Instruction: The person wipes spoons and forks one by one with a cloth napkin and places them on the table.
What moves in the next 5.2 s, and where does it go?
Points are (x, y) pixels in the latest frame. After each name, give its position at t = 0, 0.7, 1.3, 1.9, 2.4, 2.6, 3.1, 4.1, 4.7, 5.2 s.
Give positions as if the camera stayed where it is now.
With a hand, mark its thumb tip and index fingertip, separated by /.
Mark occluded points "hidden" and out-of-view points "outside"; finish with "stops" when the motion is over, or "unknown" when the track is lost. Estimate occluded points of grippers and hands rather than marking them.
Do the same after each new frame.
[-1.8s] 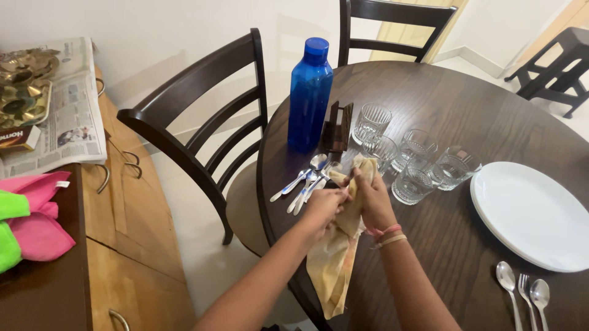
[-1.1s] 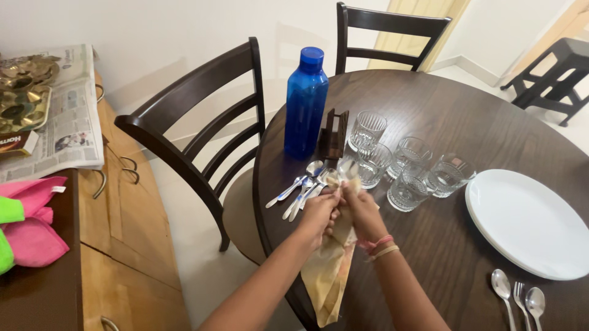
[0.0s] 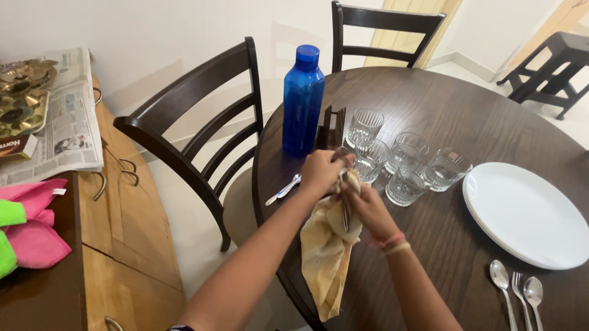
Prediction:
yellow cloth napkin: (327, 244) (327, 242) (349, 225) (352, 226) (353, 236) (352, 239) (358, 242) (367, 226) stops
steel spoon: (345, 191) (325, 164) (362, 178) (368, 179) (349, 189) (345, 187) (351, 181) (545, 288) (527, 311) (527, 305)
left hand: (353, 156)/(349, 166) (327, 133)/(325, 144) (336, 173)/(325, 182) (344, 178)/(334, 192) (341, 174)/(328, 181) (332, 169)/(315, 175) (329, 158)/(313, 167) (477, 228)/(455, 225) (468, 240)/(452, 232) (450, 229)/(437, 226)
right hand: (344, 186)/(334, 194) (340, 200)/(335, 215) (397, 174)/(385, 186) (402, 172)/(391, 179) (354, 198)/(352, 194) (362, 203)/(361, 202) (380, 207)/(378, 208) (544, 285)/(552, 283) (531, 310)/(541, 309) (530, 305)/(539, 305)

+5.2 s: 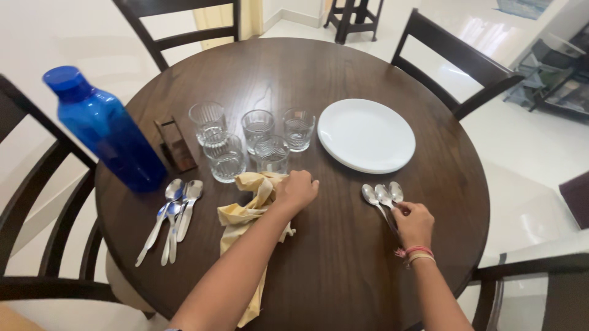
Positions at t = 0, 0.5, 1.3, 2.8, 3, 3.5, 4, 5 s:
yellow cloth napkin: (245, 221) (245, 221) (236, 248) (244, 268) (252, 261) (238, 273) (250, 266) (255, 264)
steel spoon: (160, 217) (160, 217) (158, 210) (210, 221) (200, 197) (232, 215) (226, 221) (235, 211)
left hand: (318, 183)/(309, 185) (240, 176)/(240, 176) (155, 232)/(146, 228) (212, 226)/(211, 227) (202, 205)/(205, 211) (231, 206)/(235, 223) (229, 224)/(230, 222) (237, 213)/(238, 215)
right hand: (394, 208)/(399, 204) (286, 174)/(284, 169) (208, 221)/(215, 204) (230, 198)/(224, 193) (251, 181)/(247, 181) (242, 175)/(238, 189) (234, 203)/(232, 199) (235, 191)/(233, 192)

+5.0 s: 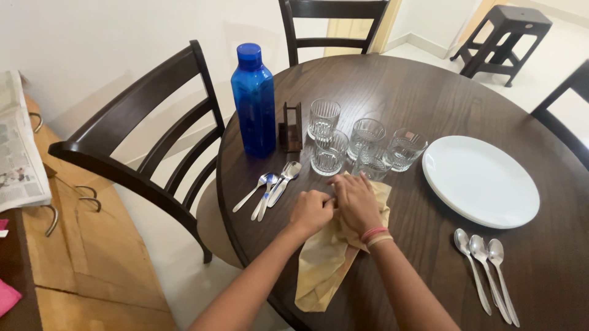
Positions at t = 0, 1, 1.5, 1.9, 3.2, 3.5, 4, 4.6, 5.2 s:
yellow cloth napkin: (331, 253) (317, 252) (313, 260) (312, 263) (341, 256) (341, 255) (339, 254) (341, 250) (346, 253)
steel spoon: (332, 199) (351, 224) (327, 204) (328, 190) (321, 167) (309, 159) (306, 166) (326, 171) (326, 176)
left hand: (332, 202)/(331, 204) (323, 172)/(323, 188) (324, 170)/(323, 168) (321, 160)/(322, 157) (315, 155)/(311, 157) (291, 142)/(290, 146) (288, 145)/(286, 152) (304, 153)/(303, 166) (301, 161)/(307, 173)
right hand: (338, 181)/(333, 182) (343, 176)/(337, 194) (329, 189)/(321, 188) (334, 193)/(322, 204) (326, 179)/(328, 161) (328, 186)/(330, 178) (336, 205)/(331, 187) (352, 181)/(352, 172) (342, 182)/(342, 174)

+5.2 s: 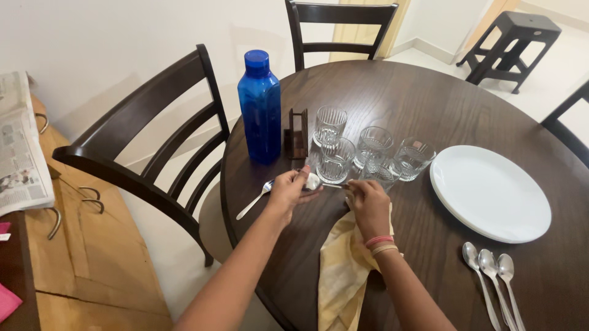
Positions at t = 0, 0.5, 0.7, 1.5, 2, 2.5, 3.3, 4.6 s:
steel spoon: (333, 186) (325, 181) (343, 173) (379, 183) (484, 231) (485, 260) (484, 282) (484, 282)
left hand: (307, 168)/(312, 181) (293, 161)/(301, 173) (309, 152)/(316, 164) (361, 152)/(365, 173) (395, 223)/(377, 229) (402, 221)/(395, 219) (310, 177)/(309, 174) (239, 207)/(237, 204)
right hand: (349, 191)/(349, 183) (356, 187)/(355, 179) (344, 191)/(342, 183) (385, 193)/(388, 189) (482, 245)/(480, 243) (488, 271)/(492, 271) (410, 206)/(417, 200) (275, 192)/(289, 181)

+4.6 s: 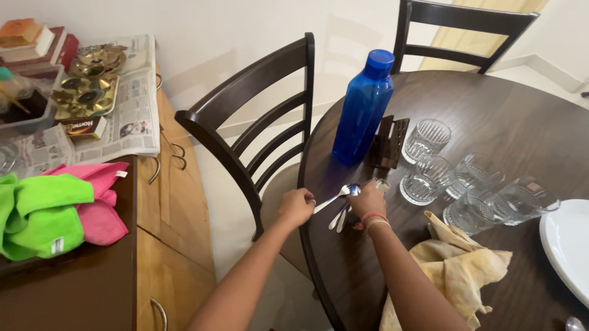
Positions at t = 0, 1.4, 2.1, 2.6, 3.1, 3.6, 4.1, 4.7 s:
yellow cloth napkin: (446, 276) (430, 302) (423, 307) (419, 308) (405, 299) (406, 307) (406, 288) (417, 279)
small steel spoon: (343, 208) (365, 220) (398, 241) (395, 236) (396, 225) (405, 230) stops
left hand: (313, 201)/(311, 198) (366, 226)/(366, 230) (398, 240)/(397, 249) (392, 238)/(396, 241) (390, 228)/(389, 222) (398, 236)/(401, 228) (397, 237)/(402, 229) (399, 228)/(404, 234)
right hand: (350, 196)/(367, 188) (443, 215)/(448, 210) (420, 227)/(420, 219) (418, 224)/(417, 219) (419, 224)/(420, 214) (437, 221)/(426, 222) (447, 217)/(426, 221) (453, 219)/(445, 212)

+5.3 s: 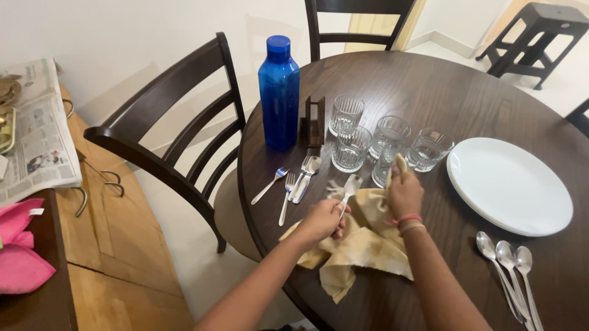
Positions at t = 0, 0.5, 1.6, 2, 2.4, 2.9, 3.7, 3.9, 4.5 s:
yellow cloth napkin: (359, 241) (332, 230) (336, 237) (332, 236) (336, 240) (332, 239) (332, 238) (335, 244) (330, 243)
small steel spoon: (347, 196) (356, 190) (357, 200) (338, 183) (350, 201) (332, 184) (318, 174) (350, 205) (327, 168)
left hand: (342, 208)/(348, 216) (349, 198)/(357, 207) (346, 172)/(342, 175) (332, 158)/(327, 158) (339, 176)/(337, 174) (325, 163)/(320, 166) (298, 150)/(296, 154) (326, 171)/(331, 169) (332, 168)/(327, 171)
right hand: (393, 166)/(391, 178) (369, 178)/(362, 169) (352, 190)/(356, 177) (354, 196)/(357, 181) (348, 194)/(353, 183) (349, 196)/(352, 182) (365, 190)/(359, 184) (344, 186)/(341, 178) (343, 197)/(338, 191)

